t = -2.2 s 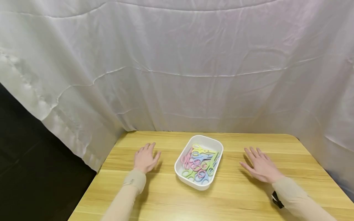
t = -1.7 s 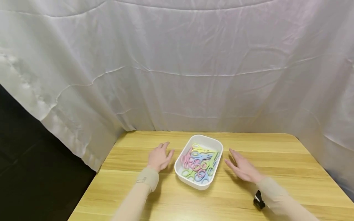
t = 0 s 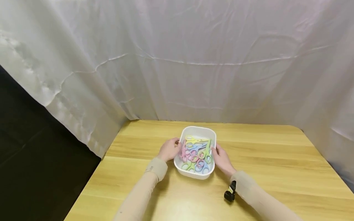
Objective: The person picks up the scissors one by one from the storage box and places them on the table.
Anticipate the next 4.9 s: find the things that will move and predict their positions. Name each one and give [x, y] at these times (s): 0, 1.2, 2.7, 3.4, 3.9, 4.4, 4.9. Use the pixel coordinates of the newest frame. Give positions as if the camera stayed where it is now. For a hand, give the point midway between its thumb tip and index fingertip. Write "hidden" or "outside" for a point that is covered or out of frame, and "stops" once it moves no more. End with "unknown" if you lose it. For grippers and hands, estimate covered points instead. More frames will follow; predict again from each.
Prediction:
blue scissors: [195, 147] [195, 147] [195, 147] [195, 147] [185, 151] [186, 153] [189, 152]
right hand: [214, 144] [211, 141] [188, 150] [185, 154] [185, 155] [187, 158] [189, 158]

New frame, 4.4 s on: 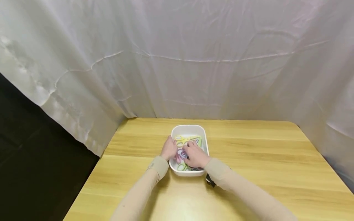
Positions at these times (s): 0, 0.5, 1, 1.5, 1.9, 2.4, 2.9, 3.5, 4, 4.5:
blue scissors: [184, 151] [187, 150] [188, 148] [188, 145] [194, 139] [201, 138] [205, 138] [212, 137] [217, 137] [221, 138]
right hand: [185, 155] [187, 155] [188, 151] [190, 148] [194, 142] [201, 138] [206, 138] [214, 140] [219, 141] [222, 143]

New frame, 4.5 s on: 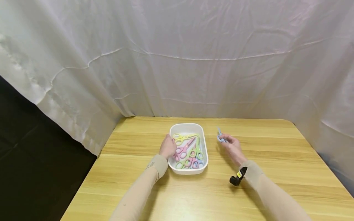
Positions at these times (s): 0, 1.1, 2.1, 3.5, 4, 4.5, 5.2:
right hand: [220, 141] [221, 148] [217, 147] [215, 143] [215, 143] [215, 142] [192, 143]

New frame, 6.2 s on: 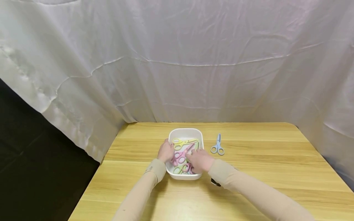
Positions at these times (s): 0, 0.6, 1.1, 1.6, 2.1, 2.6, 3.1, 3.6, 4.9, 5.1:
green scissors: [196, 150] [195, 150] [191, 159] [191, 158] [190, 154] [194, 151] [196, 150] [201, 149] [221, 146] [227, 145]
right hand: [190, 163] [193, 166] [192, 164] [191, 161] [190, 157] [192, 152] [196, 148] [203, 146] [223, 145] [227, 144]

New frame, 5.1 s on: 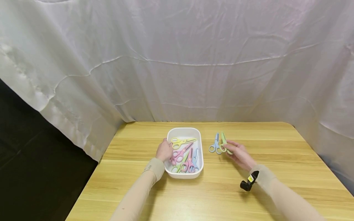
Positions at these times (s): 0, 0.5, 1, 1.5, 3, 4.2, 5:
green scissors: [225, 144] [234, 145] [234, 145] [234, 145] [232, 146] [231, 146] [231, 143]
right hand: [225, 143] [234, 143] [234, 144] [234, 145] [233, 149] [231, 142] [213, 150]

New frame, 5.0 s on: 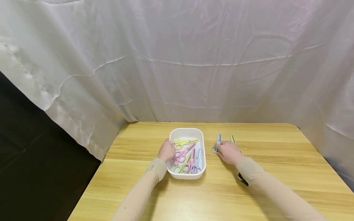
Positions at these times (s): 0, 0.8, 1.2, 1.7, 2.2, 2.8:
right hand: [216, 151] [218, 153] [219, 145] [211, 131] [192, 129] [183, 138]

